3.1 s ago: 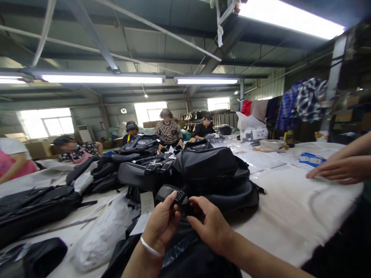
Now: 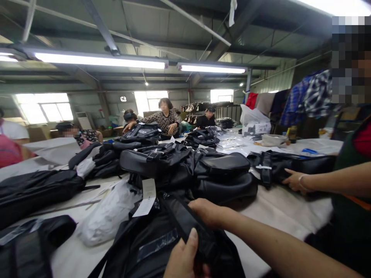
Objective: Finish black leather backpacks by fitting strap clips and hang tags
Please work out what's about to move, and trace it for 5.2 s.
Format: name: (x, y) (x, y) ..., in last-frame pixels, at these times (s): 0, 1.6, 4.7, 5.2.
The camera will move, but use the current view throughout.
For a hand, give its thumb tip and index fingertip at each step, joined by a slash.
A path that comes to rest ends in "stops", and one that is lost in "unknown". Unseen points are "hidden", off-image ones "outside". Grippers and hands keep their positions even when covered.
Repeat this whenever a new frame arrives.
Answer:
black leather backpack: (162, 243) (163, 252) (150, 252) (149, 251)
left hand: (198, 225)/(205, 241) (195, 218)/(204, 224) (175, 258)/(175, 263) unknown
right hand: (190, 226)/(189, 224) (195, 237)/(187, 229) (189, 257)/(189, 262) outside/(178, 266)

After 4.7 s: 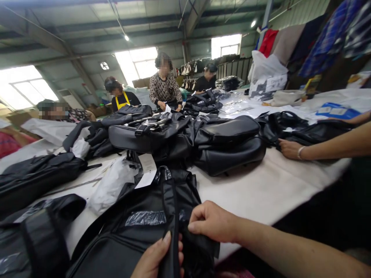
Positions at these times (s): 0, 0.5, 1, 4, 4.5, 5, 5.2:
black leather backpack: (148, 232) (149, 228) (150, 230) hidden hidden (134, 233) (132, 238)
white serrated strap tie: hidden hidden hidden hidden (203, 208) (201, 232) (203, 255)
right hand: (192, 231)/(192, 235) (185, 251)/(181, 236) (194, 230)/(191, 235) (209, 213)/(200, 199) (204, 210)/(206, 215) (198, 232)/(198, 234) (202, 255)/(197, 260)

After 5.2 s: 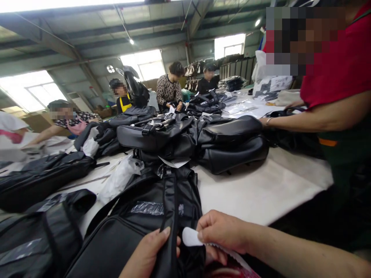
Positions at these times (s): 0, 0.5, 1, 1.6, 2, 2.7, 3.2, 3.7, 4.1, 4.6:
black leather backpack: (142, 225) (138, 231) (124, 245) (122, 254) (123, 253) (121, 254) (121, 255) (121, 256) stops
white serrated strap tie: (206, 242) (204, 243) (183, 242) (161, 240) (160, 238) (175, 232) (164, 243) (170, 237) (172, 238) (164, 241)
left hand: (173, 229)/(175, 241) (178, 226)/(183, 231) (177, 233)/(178, 231) (170, 235)/(175, 239) (167, 236)/(176, 236) (172, 235)/(178, 240) (173, 237)/(181, 236) stops
right hand: (204, 242)/(200, 246) (185, 232)/(186, 239) (179, 230)/(194, 238) (181, 234)/(194, 239) (174, 235)/(188, 241) (187, 231)/(175, 225) (172, 246)/(173, 243) (174, 235)/(162, 232) (171, 235)/(163, 238) (163, 242)/(163, 240)

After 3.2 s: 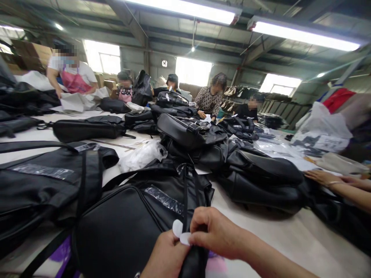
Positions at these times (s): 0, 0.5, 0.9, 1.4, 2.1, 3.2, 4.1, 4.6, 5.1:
black leather backpack: (142, 222) (141, 224) (141, 224) (141, 224) (148, 215) (155, 216) (153, 215) (151, 215) (151, 221)
white serrated strap tie: (183, 236) (187, 234) (189, 235) (182, 235) (194, 230) (204, 231) (206, 230) (202, 231) (199, 229)
left hand: (195, 236)/(198, 239) (196, 236)/(199, 242) (195, 236)/(200, 242) (196, 236)/(201, 242) (200, 236)/(201, 247) (187, 225)/(183, 247) (189, 225)/(183, 244) (196, 225)/(191, 230) (184, 219)/(181, 217)
right hand: (191, 244)/(193, 241) (193, 234)/(180, 224) (191, 233)/(183, 230) (184, 234)/(183, 232) (186, 219)/(186, 223) (200, 229)/(196, 236) (208, 225)/(199, 225) (204, 228)/(201, 216) (204, 225)/(202, 212)

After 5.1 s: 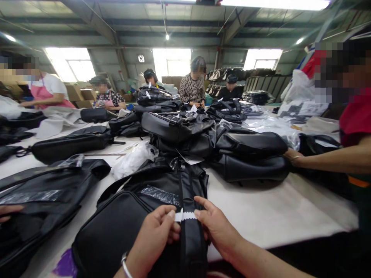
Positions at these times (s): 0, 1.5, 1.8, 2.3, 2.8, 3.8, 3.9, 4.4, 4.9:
black leather backpack: (145, 219) (202, 222) (193, 230) (184, 227) (176, 222) (185, 214) (185, 213) (186, 209) (188, 208)
white serrated strap tie: (185, 216) (219, 205) stops
left hand: (175, 210)/(175, 208) (123, 232)/(127, 236) (132, 238)/(134, 242) (129, 234)/(128, 224) (149, 163)/(148, 160) (148, 209)/(156, 202) (147, 205)/(155, 197) (148, 206)/(155, 207) (148, 200)/(156, 195)
right hand: (196, 210)/(195, 199) (254, 197)/(251, 189) (199, 211)/(196, 211) (153, 226)/(151, 232) (139, 187)/(141, 196) (142, 187)/(152, 197) (143, 182)/(154, 193) (150, 173)/(157, 186) (149, 177)/(155, 191)

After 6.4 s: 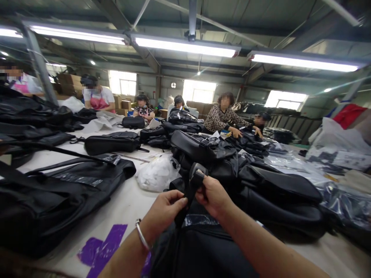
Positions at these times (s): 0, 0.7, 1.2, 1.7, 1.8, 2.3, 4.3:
black leather backpack: (214, 239) (213, 240) (212, 239) (209, 235) (209, 236) (211, 237) (215, 227)
left hand: (188, 199)/(189, 205) (182, 217)/(178, 225) (175, 205)/(176, 211) (176, 211)/(173, 219) (174, 210)/(171, 217) (175, 217)/(174, 224) (169, 178)/(166, 186)
right hand: (197, 173)/(199, 184) (196, 160)/(200, 171) (202, 157)/(205, 166) (199, 159)/(203, 169) (200, 159)/(204, 168) (200, 161)/(203, 170) (186, 210)/(176, 204)

